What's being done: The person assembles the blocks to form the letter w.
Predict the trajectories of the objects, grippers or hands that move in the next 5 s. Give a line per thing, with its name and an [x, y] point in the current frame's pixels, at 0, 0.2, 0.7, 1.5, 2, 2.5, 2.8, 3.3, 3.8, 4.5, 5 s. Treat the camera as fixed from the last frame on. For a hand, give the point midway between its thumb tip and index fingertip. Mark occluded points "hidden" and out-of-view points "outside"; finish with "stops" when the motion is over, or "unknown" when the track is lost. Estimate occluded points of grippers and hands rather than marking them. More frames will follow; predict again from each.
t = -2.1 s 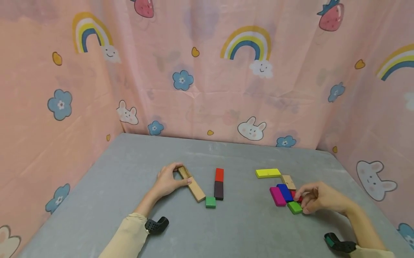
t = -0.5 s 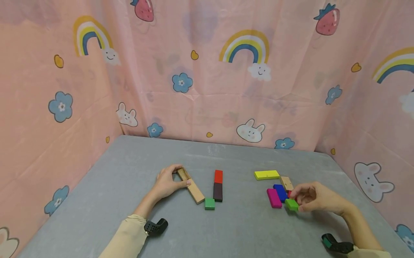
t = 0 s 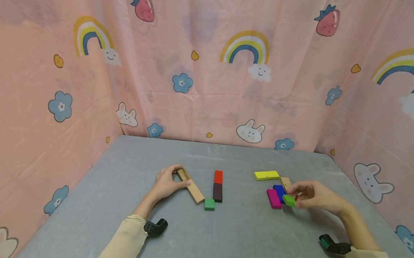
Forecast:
light green square block: [289, 201] [286, 198] [277, 189] [227, 166] [227, 169] stops
right hand: [296, 197] [293, 195] [284, 188] [234, 165] [234, 167] [233, 168] [232, 168] [232, 168] [233, 168] [244, 164] [271, 178]

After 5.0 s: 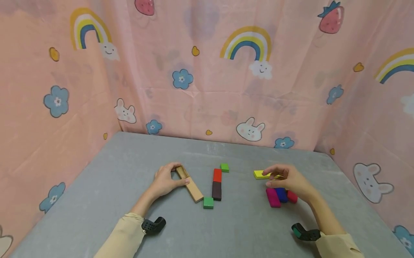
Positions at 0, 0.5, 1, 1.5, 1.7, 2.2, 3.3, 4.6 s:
magenta rectangular block: [273, 198] [273, 198] [273, 196] [273, 195] [273, 194] [272, 193] [237, 177] [235, 178]
right hand: [271, 177] [277, 193] [278, 194] [277, 191] [277, 191] [277, 190] [240, 177] [240, 175]

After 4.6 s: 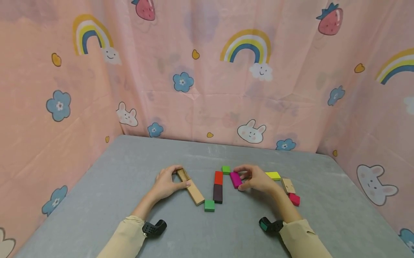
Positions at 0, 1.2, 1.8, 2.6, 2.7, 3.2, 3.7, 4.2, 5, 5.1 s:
blue rectangular block: [282, 195] [282, 195] [282, 195] [282, 195] [281, 195] [280, 195] [278, 192] [260, 189] [245, 200] [245, 200]
right hand: [241, 178] [242, 179] [269, 170] [285, 192] [285, 192] [285, 192] [283, 189] [266, 186] [250, 197] [250, 196]

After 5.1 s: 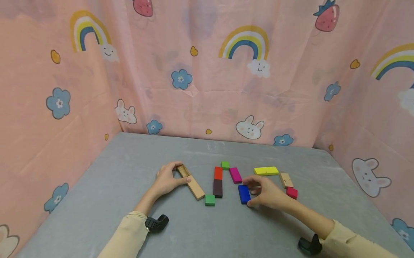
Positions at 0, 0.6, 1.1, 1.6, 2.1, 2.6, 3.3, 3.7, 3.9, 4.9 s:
right hand: [249, 191] [250, 187] [248, 186] [249, 186] [282, 186] [298, 191] [299, 191] [298, 191] stops

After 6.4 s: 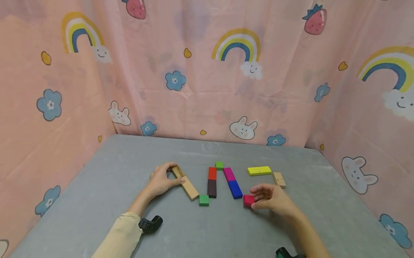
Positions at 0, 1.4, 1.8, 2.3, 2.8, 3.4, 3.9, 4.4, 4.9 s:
long yellow block: [259, 171] [259, 171] [259, 171] [259, 171] [259, 171] [259, 171] [257, 170] [252, 169] [251, 169]
right hand: [255, 196] [253, 198] [254, 199] [254, 199] [258, 191] [263, 173] [263, 173] [258, 171] [255, 171]

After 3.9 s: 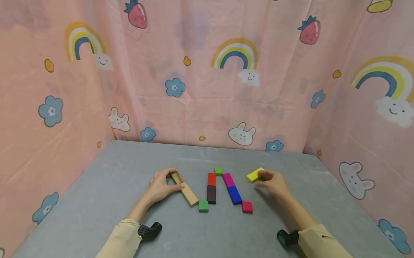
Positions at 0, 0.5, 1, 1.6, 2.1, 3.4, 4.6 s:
long yellow block: [256, 175] [251, 174] [250, 174] [251, 175] [258, 182] [257, 194] [256, 194]
right hand: [262, 178] [257, 176] [254, 176] [255, 175] [262, 183] [260, 195] [259, 196]

